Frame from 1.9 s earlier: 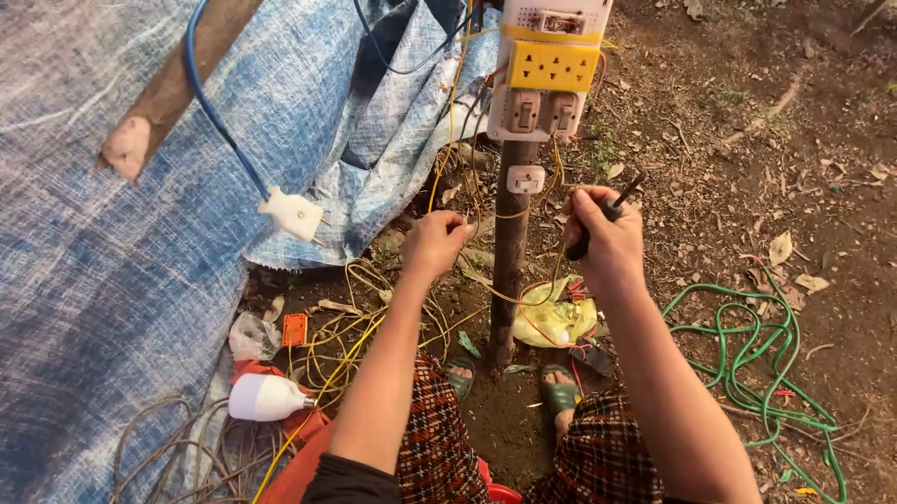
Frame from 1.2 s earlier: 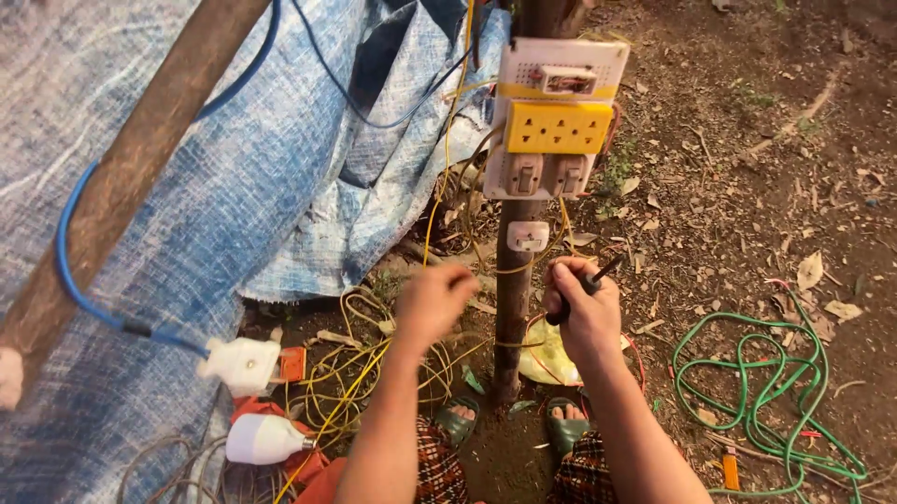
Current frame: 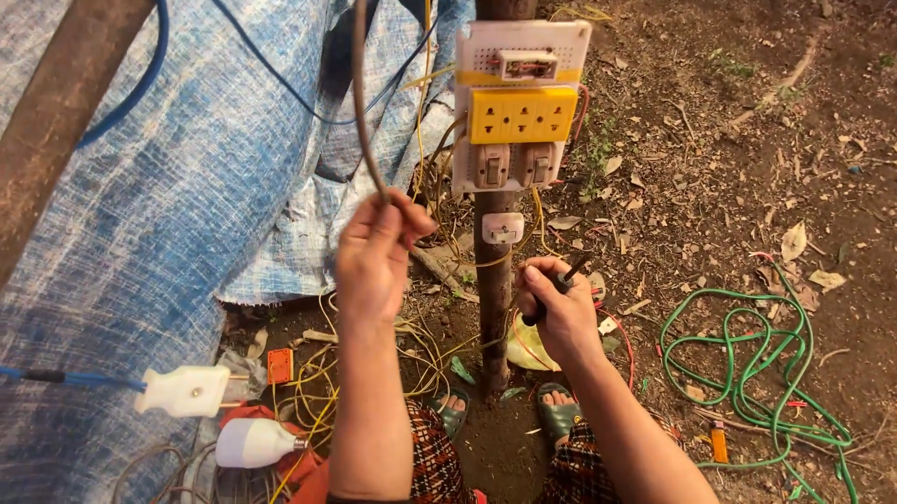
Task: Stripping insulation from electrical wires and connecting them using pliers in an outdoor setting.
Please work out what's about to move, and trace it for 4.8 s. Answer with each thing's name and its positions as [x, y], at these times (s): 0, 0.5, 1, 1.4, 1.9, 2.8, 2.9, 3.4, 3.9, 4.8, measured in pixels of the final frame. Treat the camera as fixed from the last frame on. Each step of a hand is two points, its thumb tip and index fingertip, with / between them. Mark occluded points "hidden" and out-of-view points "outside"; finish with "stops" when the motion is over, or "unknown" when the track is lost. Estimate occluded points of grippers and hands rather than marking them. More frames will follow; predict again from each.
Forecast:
black-handled screwdriver: [561, 284] [533, 284] [574, 255] [574, 278] [561, 280] [556, 290] [558, 288] stops
grey cable with red and black wires: [376, 175] [434, 182] [460, 166] [458, 188] [455, 184] [445, 183] [448, 183] [459, 181] [455, 191] [461, 184]
thin yellow wire: [507, 301] [478, 289] [493, 268] [533, 209] [524, 204] [523, 214] [523, 212] stops
left hand: [387, 205]/[407, 202] [457, 222]/[463, 207] [510, 204]/[508, 178] [504, 226]/[494, 194] [507, 225]/[510, 209] [498, 232]/[498, 220] [499, 233]/[500, 223] [510, 242]/[514, 226] [505, 253]/[507, 238] [509, 249]/[508, 233]
right hand: [530, 270]/[526, 269] [495, 270]/[492, 266] [545, 232]/[540, 224] [542, 257]/[542, 234] [530, 262]/[530, 240] [524, 272]/[529, 242] [525, 271]/[531, 243] [527, 267]/[529, 252] [520, 268]/[521, 256] [518, 262]/[521, 256]

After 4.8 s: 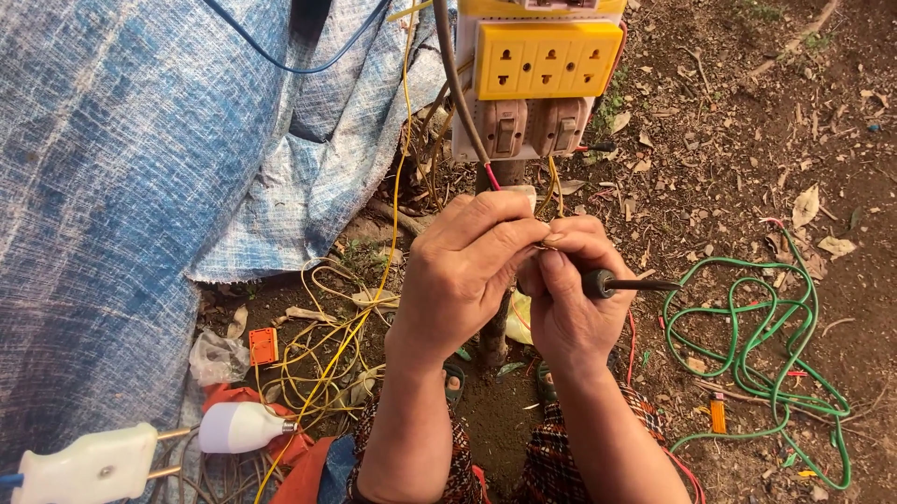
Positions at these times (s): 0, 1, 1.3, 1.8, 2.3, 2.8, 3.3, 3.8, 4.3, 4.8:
black-handled screwdriver: [598, 283] [603, 265] [575, 272] [609, 210] [578, 257] [600, 255] [635, 211] [630, 212] [607, 250] [599, 271]
grey cable with red and black wires: [485, 161] [497, 163] [476, 153] [492, 138] [489, 133] [508, 137] [515, 112] [517, 125] [496, 118] [511, 125]
thin yellow wire: [556, 189] [550, 190] [556, 175] [545, 172] [550, 169] [552, 174] [559, 161] [555, 167] stops
left hand: [544, 245]/[544, 225] [540, 249]/[548, 238] [516, 232]/[527, 209] [524, 199]/[532, 188] [517, 198]/[530, 183] [539, 200]/[543, 193] [553, 200]/[520, 163] [553, 212]/[555, 196] [541, 211]/[546, 197] [544, 221]/[552, 207]
right hand: [551, 257]/[553, 248] [549, 255]/[565, 236] [529, 230]/[532, 217] [558, 205]/[557, 215] [555, 204]/[547, 198] [571, 204]/[570, 202] [581, 202]/[579, 198] [578, 215]/[575, 215] [552, 208]/[567, 200] [554, 213]/[569, 216]

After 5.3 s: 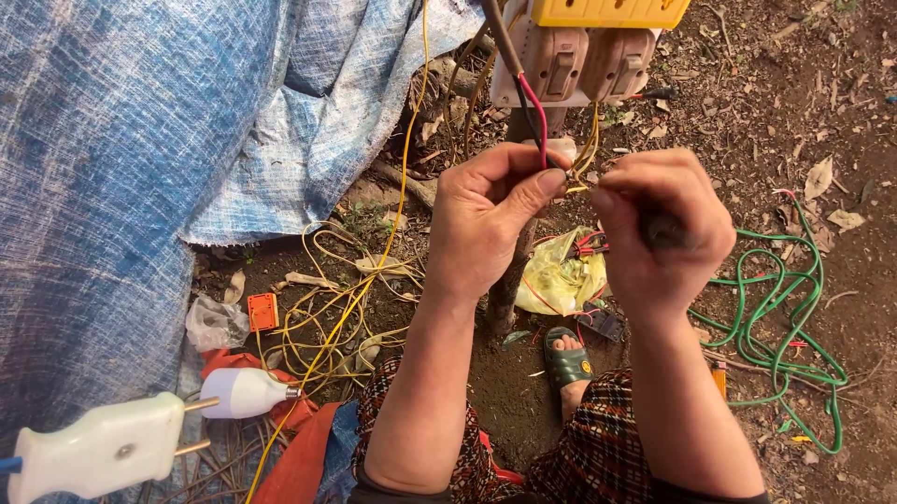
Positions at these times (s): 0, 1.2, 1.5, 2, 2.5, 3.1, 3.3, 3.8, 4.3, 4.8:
black-handled screwdriver: [662, 231] [636, 240] [621, 244] [626, 246] [605, 260] [612, 229] [615, 207] [613, 229] [625, 192] [593, 236]
grey cable with red and black wires: [517, 74] [515, 76] [523, 80] [519, 77] [533, 80] [523, 91] [539, 91] [498, 77] [552, 93] [503, 72]
left hand: [560, 183]/[566, 159] [554, 183]/[557, 163] [559, 189]/[564, 172] [555, 189]/[560, 170] [559, 193]/[566, 177] [555, 185]/[559, 174] [554, 171]/[558, 173] [539, 179]/[543, 173] [563, 184]/[568, 180] [535, 173]/[534, 153]
right hand: [591, 188]/[612, 186] [581, 184]/[596, 182] [579, 184]/[588, 182] [566, 192]/[579, 182] [581, 183]/[579, 187] [562, 191]/[566, 184] [559, 197]/[560, 190] [562, 185]/[563, 175] [576, 193]/[576, 206] [549, 183]/[551, 177]

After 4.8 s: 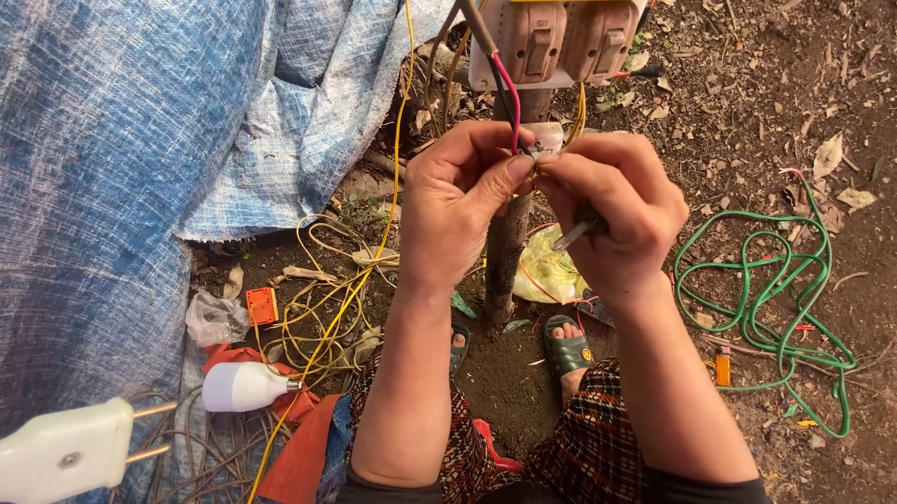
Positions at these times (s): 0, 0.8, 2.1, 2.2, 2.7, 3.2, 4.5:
black-handled screwdriver: [590, 223] [607, 220] [755, 226] [689, 268] [566, 285] [563, 294] hidden
red-handled pliers: [588, 226] [588, 226] [588, 226] [588, 226] [588, 226] [593, 224] [755, 265]
grey cable with red and black wires: [493, 55] [523, 70] [450, 50] [448, 58] [415, 92] [402, 145] [495, 92]
thin yellow wire: [579, 119] [581, 126] [538, 183] [538, 189] [510, 198] [487, 220] [562, 196]
left hand: [529, 159]/[528, 139] [543, 177]/[541, 162] [496, 163]/[496, 141] [491, 169]/[489, 147] [447, 163]/[438, 139] [411, 182]/[425, 160] [517, 188]/[527, 174]
right hand: [544, 169]/[546, 162] [550, 173]/[554, 180] [712, 219]/[729, 195] [667, 270]/[674, 255] [565, 292]/[568, 280] [580, 244]/[577, 243] [703, 331]/[695, 306]

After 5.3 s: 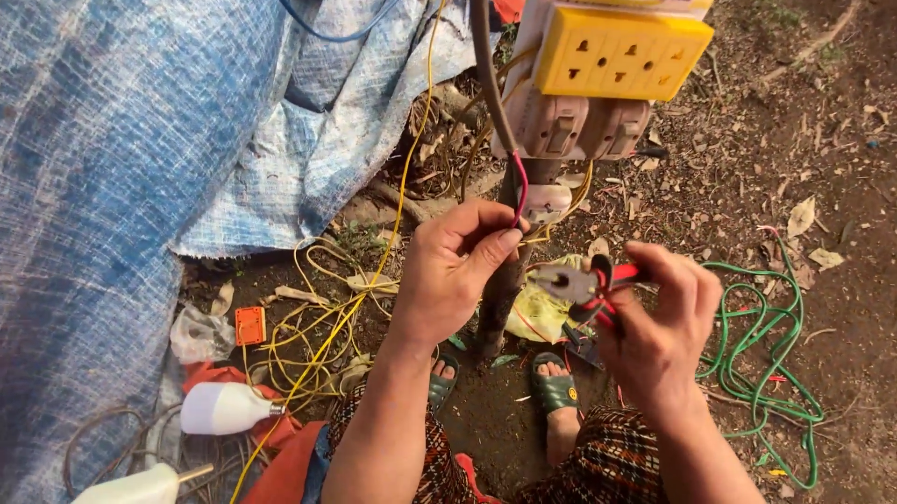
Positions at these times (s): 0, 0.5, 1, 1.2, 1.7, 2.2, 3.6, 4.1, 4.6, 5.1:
red-handled pliers: [596, 287] [596, 263] [598, 263] [598, 262] [575, 269] [556, 281] [560, 272] [574, 253] [564, 244] [567, 247]
grey cable with red and black wires: [512, 153] [535, 138] [544, 140] [544, 141] [531, 144] [514, 125] [511, 121] [478, 100] [499, 103] [504, 105]
thin yellow wire: [544, 237] [560, 209] [562, 210] [562, 211] [546, 225] [545, 238] [544, 225] [500, 234] [490, 237] [497, 241]
left hand: [519, 233]/[525, 232] [526, 234]/[531, 217] [529, 234]/[537, 215] [527, 235]/[537, 215] [521, 228]/[528, 213] [510, 220]/[510, 217] [505, 211]/[507, 203] [487, 195]/[495, 191] [497, 200]/[494, 166] [502, 201]/[500, 176]
right hand: [601, 277]/[600, 285] [601, 257]/[623, 253] [601, 259]/[620, 248] [602, 256]/[628, 236] [574, 289]/[579, 284] [568, 341]/[538, 306] [550, 312]/[544, 281] [554, 277]/[570, 260] [565, 243]/[577, 233] [570, 246]/[581, 239]

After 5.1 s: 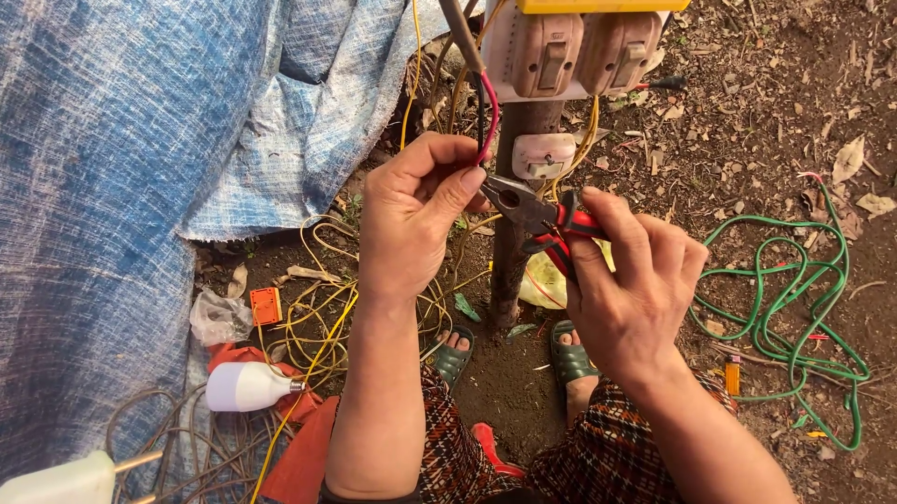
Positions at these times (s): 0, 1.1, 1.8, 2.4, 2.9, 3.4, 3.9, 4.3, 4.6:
red-handled pliers: [552, 225] [561, 228] [557, 230] [538, 249] [545, 237] [540, 229] [543, 225] [586, 213] [586, 219]
grey cable with red and black wires: [479, 71] [474, 67] [477, 64] [468, 61] [453, 59] [459, 52] [454, 53] [460, 49] [464, 43]
thin yellow wire: [481, 223] [474, 221] [469, 213] [475, 214] [481, 214] [482, 209] [479, 205] [490, 202] [495, 203]
left hand: [484, 179]/[480, 152] [476, 180]/[473, 145] [477, 177]/[470, 143] [477, 176]/[471, 143] [460, 168]/[439, 159] [470, 185]/[457, 149] [465, 168]/[456, 158] [466, 165]/[467, 154] [470, 164]/[475, 155]
right hand: [564, 224]/[575, 216] [559, 231]/[578, 226] [559, 233]/[574, 220] [527, 323]/[508, 267] [529, 307]/[514, 254] [527, 297]/[514, 251] [528, 293]/[518, 248] [564, 281]/[558, 220] [561, 289]/[555, 230]

